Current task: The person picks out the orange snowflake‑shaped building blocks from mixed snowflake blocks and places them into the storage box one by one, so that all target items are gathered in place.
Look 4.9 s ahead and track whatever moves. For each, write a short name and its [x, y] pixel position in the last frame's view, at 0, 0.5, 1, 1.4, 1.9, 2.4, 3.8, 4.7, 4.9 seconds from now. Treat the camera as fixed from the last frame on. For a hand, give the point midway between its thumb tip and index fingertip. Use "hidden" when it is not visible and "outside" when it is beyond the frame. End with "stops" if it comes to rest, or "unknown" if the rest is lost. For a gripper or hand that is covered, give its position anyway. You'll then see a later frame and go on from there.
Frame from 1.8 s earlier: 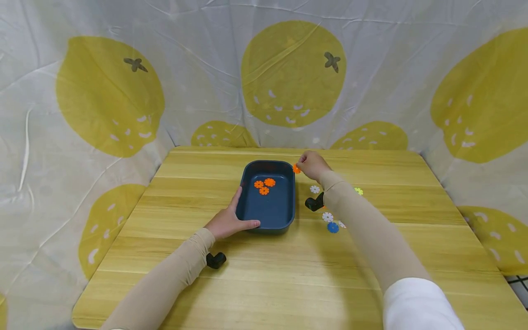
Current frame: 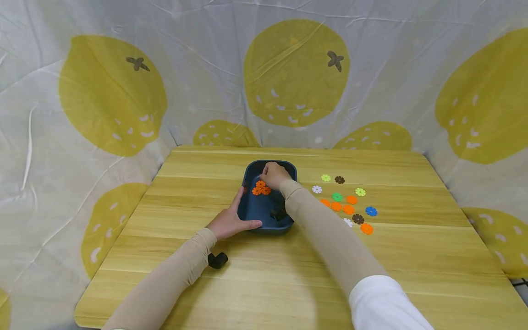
orange snowflake block: [351, 199] [351, 199] [351, 199] [351, 199] [351, 199] [351, 199] [327, 170] [273, 172] [271, 193]
right hand: [256, 178] [264, 174] [295, 172] [326, 183] [346, 198] [347, 200] [324, 167] [269, 169] [267, 172]

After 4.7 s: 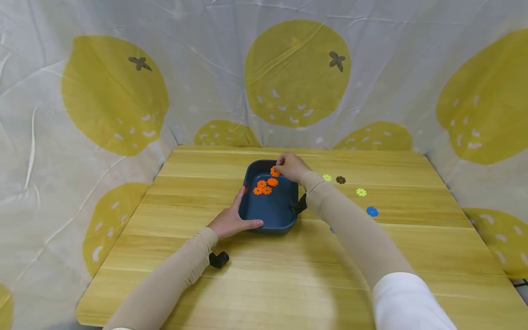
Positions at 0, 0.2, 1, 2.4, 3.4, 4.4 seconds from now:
orange snowflake block: [275, 171] [273, 193] stops
orange snowflake block: [367, 228] [367, 228] [367, 228] [367, 228] [367, 227] [334, 178]
right hand: [270, 169] [268, 171] [270, 172] [349, 208] [362, 229] [330, 175]

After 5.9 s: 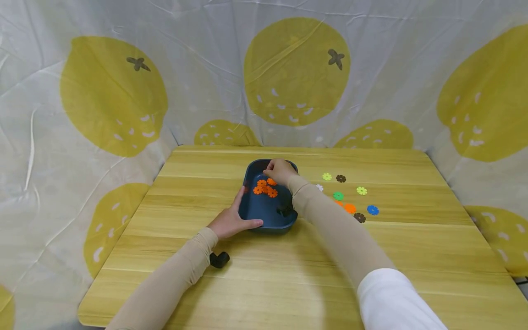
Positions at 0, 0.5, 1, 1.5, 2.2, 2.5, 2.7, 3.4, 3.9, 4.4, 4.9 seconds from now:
orange snowflake block: [350, 208] [350, 208] [350, 208] [350, 208] [349, 208] [349, 208] [349, 207] [352, 204] [338, 180] [307, 164] [276, 167]
right hand: [260, 174] [262, 174] [280, 168] [320, 179] [344, 207] [345, 210] [345, 210] [349, 201] [334, 178] [303, 161] [273, 164]

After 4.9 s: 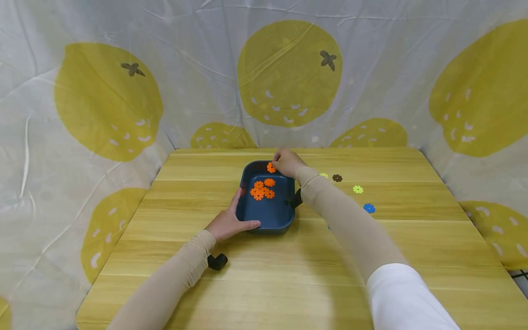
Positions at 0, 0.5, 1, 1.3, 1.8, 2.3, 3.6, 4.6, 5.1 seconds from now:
orange snowflake block: [271, 168] [265, 177] [269, 179] stops
orange snowflake block: [335, 204] [335, 204] [335, 204] [335, 204] [335, 204] [335, 204] [336, 204] [336, 181] [307, 165]
right hand: [268, 165] [262, 175] [261, 175] [264, 173] [282, 170] [314, 186] [334, 206] [332, 180] [304, 164]

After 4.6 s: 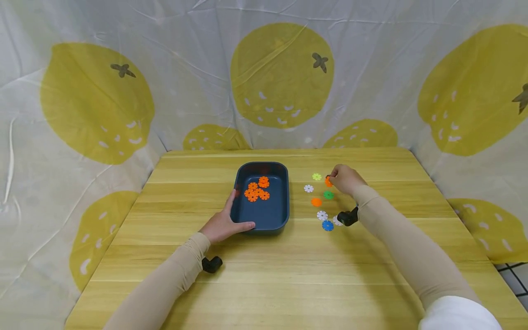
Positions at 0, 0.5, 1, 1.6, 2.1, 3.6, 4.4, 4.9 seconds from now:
orange snowflake block: [329, 182] [301, 166] [273, 165] [256, 181] stops
right hand: [326, 180] [298, 164] [271, 163] [260, 169] [262, 170] [310, 199] stops

